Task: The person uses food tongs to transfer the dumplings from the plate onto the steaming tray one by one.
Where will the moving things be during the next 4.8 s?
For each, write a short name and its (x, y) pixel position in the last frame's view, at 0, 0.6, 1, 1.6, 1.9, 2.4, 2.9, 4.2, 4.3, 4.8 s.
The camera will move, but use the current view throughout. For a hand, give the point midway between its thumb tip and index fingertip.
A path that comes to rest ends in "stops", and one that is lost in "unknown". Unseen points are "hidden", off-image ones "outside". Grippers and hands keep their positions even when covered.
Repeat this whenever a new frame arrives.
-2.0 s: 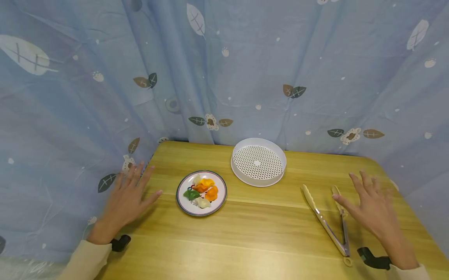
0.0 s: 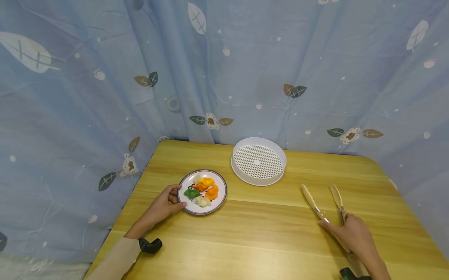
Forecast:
metal tongs with cream tips: (333, 219) (332, 202) (322, 197) (303, 195) (294, 194) (283, 194) (269, 197) (234, 207) (233, 207) (230, 206)
right hand: (330, 226) (330, 208) (321, 206) (304, 202) (296, 202) (284, 202) (271, 203) (236, 211) stops

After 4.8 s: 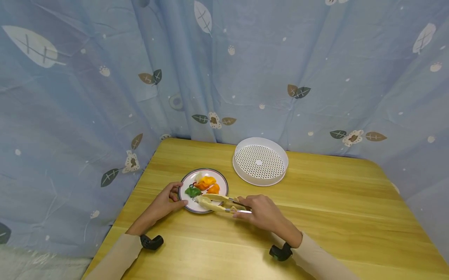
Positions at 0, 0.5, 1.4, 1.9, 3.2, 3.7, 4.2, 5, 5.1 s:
metal tongs with cream tips: (231, 205) (232, 203) (247, 187) (256, 177) (278, 163) (280, 162) (279, 161) (274, 163) (271, 167)
white dumpling: (203, 200) (204, 196) (219, 177) (230, 166) (259, 153) (264, 153) stops
right hand: (234, 211) (236, 207) (251, 194) (261, 183) (281, 168) (281, 167) (281, 169) (275, 169) (272, 171)

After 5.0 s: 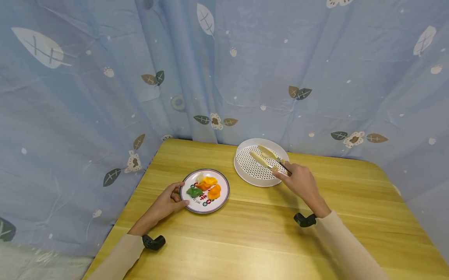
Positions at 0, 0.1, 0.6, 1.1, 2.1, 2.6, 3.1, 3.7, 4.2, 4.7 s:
metal tongs with cream tips: (275, 164) (272, 167) (261, 177) (249, 190) (237, 196) (235, 196) (238, 193) (243, 191) (253, 183) (263, 172)
orange dumpling: (214, 191) (214, 191) (214, 191) (214, 191) (214, 191) (216, 189) (218, 185) (222, 180) (232, 169) (243, 158)
right hand: (276, 169) (273, 172) (263, 183) (255, 200) (243, 205) (239, 200) (241, 199) (246, 198) (254, 187) (265, 176)

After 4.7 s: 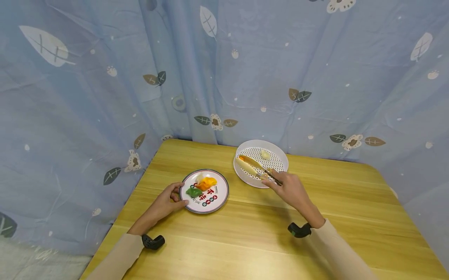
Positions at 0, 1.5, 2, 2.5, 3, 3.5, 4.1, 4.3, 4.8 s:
metal tongs with cream tips: (263, 173) (272, 166) (270, 167) (255, 175) (242, 183) (236, 186) stops
orange dumpling: (243, 159) (259, 159) stops
right hand: (264, 177) (274, 169) (271, 171) (256, 179) (244, 187) (240, 194) (239, 194) (239, 195) (236, 190)

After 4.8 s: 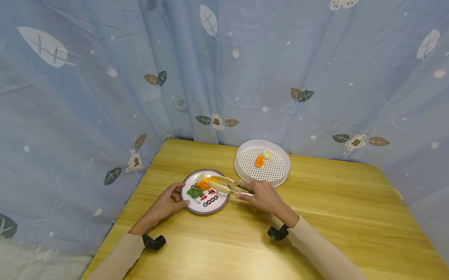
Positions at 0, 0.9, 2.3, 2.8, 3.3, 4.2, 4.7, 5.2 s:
metal tongs with cream tips: (234, 188) (240, 186) (269, 167) (268, 164) (268, 164) (260, 171) (245, 180) (238, 193)
yellow dumpling: (212, 180) (212, 179) (245, 154) (248, 154) stops
right hand: (237, 191) (244, 194) (271, 170) (269, 166) (268, 167) (258, 174) (248, 185) (240, 198)

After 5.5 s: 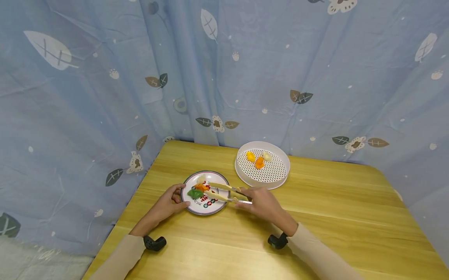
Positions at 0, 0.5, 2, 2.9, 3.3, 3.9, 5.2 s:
metal tongs with cream tips: (233, 194) (227, 195) (256, 182) (269, 174) (268, 174) (266, 173) (233, 193)
orange dumpling: (203, 187) (203, 187) (231, 168) (249, 160) (249, 162) stops
right hand: (235, 200) (230, 199) (259, 185) (270, 178) (268, 178) (267, 176) (236, 201)

